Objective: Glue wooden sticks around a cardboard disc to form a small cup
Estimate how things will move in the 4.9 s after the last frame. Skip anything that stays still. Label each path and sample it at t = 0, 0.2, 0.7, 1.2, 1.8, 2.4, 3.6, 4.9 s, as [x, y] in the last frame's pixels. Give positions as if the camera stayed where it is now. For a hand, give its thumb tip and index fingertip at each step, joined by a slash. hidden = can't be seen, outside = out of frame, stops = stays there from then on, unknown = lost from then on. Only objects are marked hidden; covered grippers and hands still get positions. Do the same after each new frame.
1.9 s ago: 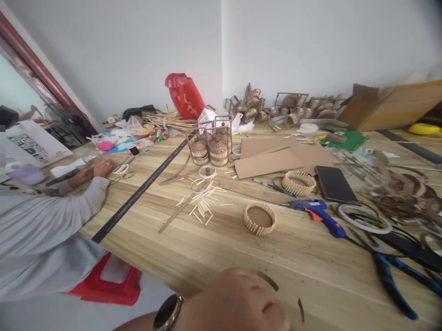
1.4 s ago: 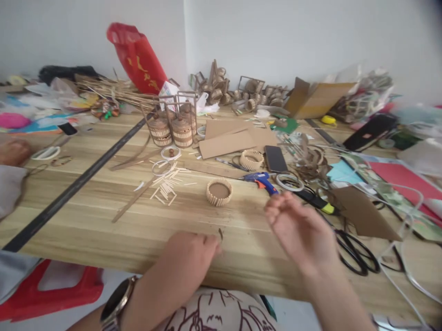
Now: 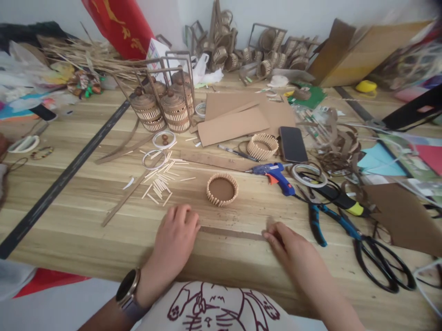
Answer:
thin brown cardboard strip: [231, 233] [235, 234] [242, 235] [243, 235] [226, 232] [226, 234] [224, 269] [224, 269]
white double-sided tape roll: [309, 175] [309, 175] [309, 175] [286, 196] [244, 234] [230, 230] [234, 247] [227, 238]
left hand: [193, 222]/[195, 224] [199, 233]/[204, 240] [199, 236]/[208, 240] [202, 241]/[209, 240] [205, 236]/[209, 235] [204, 241]/[209, 238] [211, 242]/[220, 236] [213, 232]/[212, 219]
right hand: [267, 234]/[273, 242] [267, 232]/[273, 239] [301, 202]/[298, 208] unknown

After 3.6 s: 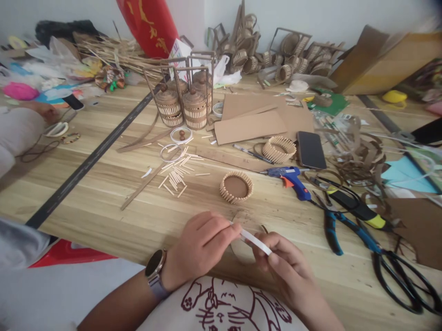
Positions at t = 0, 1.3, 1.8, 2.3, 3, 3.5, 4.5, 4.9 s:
thin brown cardboard strip: [243, 257] [243, 257] [243, 257] [243, 257] [243, 257] [252, 256] [267, 254] [253, 247]
white double-sided tape roll: [253, 240] [245, 232] [256, 228] [247, 230] [260, 217] [252, 222] [289, 264] [306, 283]
left hand: [232, 232]/[242, 227] [232, 223]/[231, 212] [195, 207]/[209, 207] [238, 216]/[237, 231] [240, 227]/[244, 224] [244, 238]/[245, 245] [253, 242]/[255, 252] [227, 232]/[233, 236]
right hand: [272, 251]/[264, 259] [268, 232]/[260, 238] [282, 227]/[276, 231] [266, 224]/[257, 222] [251, 237]/[243, 231] [256, 237]/[248, 216] unknown

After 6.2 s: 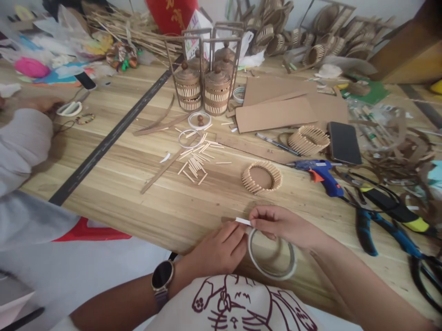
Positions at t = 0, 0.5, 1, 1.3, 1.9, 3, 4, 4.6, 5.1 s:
thin brown cardboard strip: [266, 234] [258, 232] [254, 230] [251, 228] [254, 227] [248, 224] [256, 224] stops
white double-sided tape roll: [272, 253] [258, 244] [259, 247] [260, 249] [260, 250] [264, 249] [294, 250] stops
left hand: [241, 248]/[245, 237] [231, 248]/[235, 236] [228, 247]/[234, 237] [228, 249]/[233, 237] [226, 248]/[231, 237] [227, 242]/[230, 236] [232, 234]/[237, 224] stops
right hand: [248, 224]/[253, 230] [236, 221]/[245, 229] [236, 219]/[242, 228] [237, 219]/[243, 229] [238, 219]/[242, 227] [240, 218]/[248, 232] [267, 222]/[272, 230] [270, 223]/[274, 230] [271, 223]/[272, 229]

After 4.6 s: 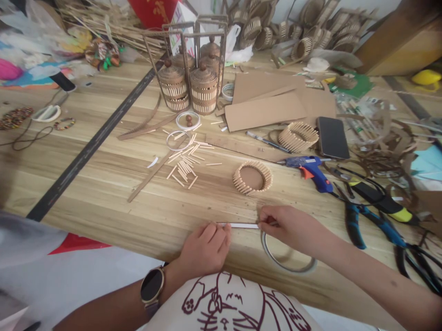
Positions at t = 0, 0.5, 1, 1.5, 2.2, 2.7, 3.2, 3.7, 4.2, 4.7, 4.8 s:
thin brown cardboard strip: [247, 225] [246, 226] [246, 226] [256, 225] [270, 228] [268, 225] [265, 226] [253, 223] [243, 223] [246, 224] [246, 224]
white double-sided tape roll: [289, 250] [288, 248] [287, 247] [291, 247] [323, 254] [321, 251] [321, 250] [305, 252] [306, 254] [334, 256] [336, 257]
left hand: [226, 236]/[230, 226] [225, 237]/[230, 226] [223, 234]/[224, 229] [246, 242]/[251, 234] [248, 237]/[259, 227] [249, 238]/[258, 227] [258, 243]/[259, 227] [251, 237]/[254, 230] [258, 246]/[259, 236] [259, 241]/[269, 229] [259, 240]/[268, 229]
right hand: [262, 223]/[267, 229] [263, 223]/[265, 228] [263, 223]/[264, 227] [264, 219]/[272, 232] [290, 229]/[297, 237] [288, 225]/[294, 231] [289, 223]/[292, 229] [276, 223]/[280, 233] [282, 224]/[283, 237] [299, 230]/[305, 238] [301, 230]/[308, 239]

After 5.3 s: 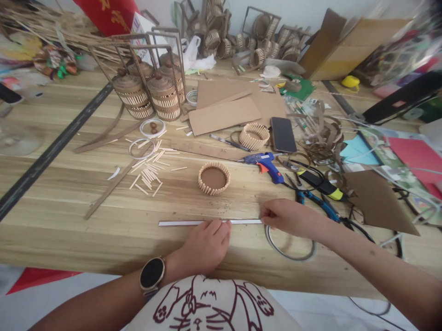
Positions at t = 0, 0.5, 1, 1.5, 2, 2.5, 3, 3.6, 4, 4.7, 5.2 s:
thin brown cardboard strip: [213, 222] [213, 223] [205, 222] [181, 228] [181, 228] [180, 231] [176, 234] [175, 232] [149, 227] [164, 239] [225, 226]
white double-sided tape roll: [291, 241] [292, 243] [286, 240] [250, 233] [249, 225] [253, 225] [251, 227] [254, 222] [272, 217] [262, 196] [262, 196]
left hand: [221, 236]/[231, 225] [222, 237]/[230, 226] [215, 226]/[216, 228] [239, 223]/[240, 229] [234, 223]/[230, 234] [235, 227]/[239, 228] [230, 230]/[235, 233] [230, 231]/[232, 241] [210, 208]/[213, 218] [225, 216]/[232, 199] [204, 230]/[211, 235]
right hand: [266, 218]/[268, 226] [267, 219]/[267, 225] [265, 218]/[265, 225] [247, 221]/[246, 229] [251, 220]/[240, 214] [252, 225]/[244, 216] [250, 229]/[241, 222] [255, 240]/[254, 240] [268, 240]/[268, 249] [231, 215]/[233, 228] [288, 210]/[289, 219]

